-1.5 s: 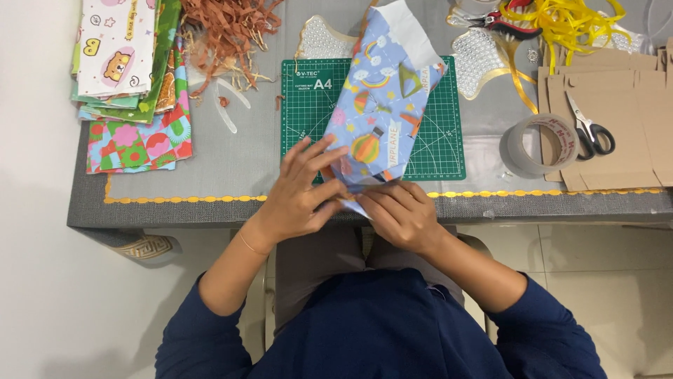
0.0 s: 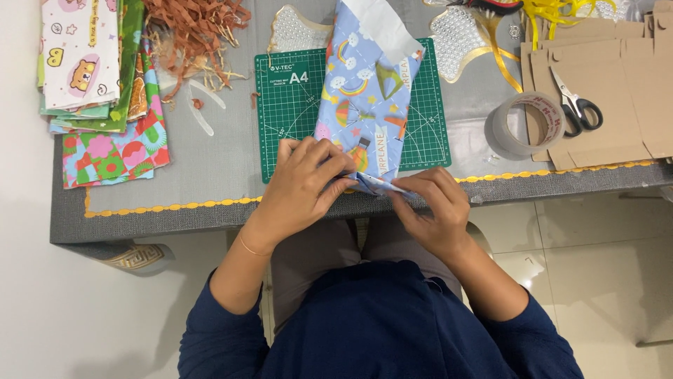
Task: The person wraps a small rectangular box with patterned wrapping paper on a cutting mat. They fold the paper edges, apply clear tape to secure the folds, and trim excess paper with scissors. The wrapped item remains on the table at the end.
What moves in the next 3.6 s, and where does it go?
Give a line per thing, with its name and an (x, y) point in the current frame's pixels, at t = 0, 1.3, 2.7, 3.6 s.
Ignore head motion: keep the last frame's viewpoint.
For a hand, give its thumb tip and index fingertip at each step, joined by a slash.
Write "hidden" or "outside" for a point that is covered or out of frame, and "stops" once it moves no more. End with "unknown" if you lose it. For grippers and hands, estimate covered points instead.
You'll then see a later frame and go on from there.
left hand: (355, 181)/(353, 173) (358, 181)/(353, 172) (354, 189)/(354, 185) (360, 199)/(353, 197)
right hand: (392, 185)/(393, 179) (391, 193)/(379, 198) (369, 196)/(370, 196) (374, 193)/(371, 197)

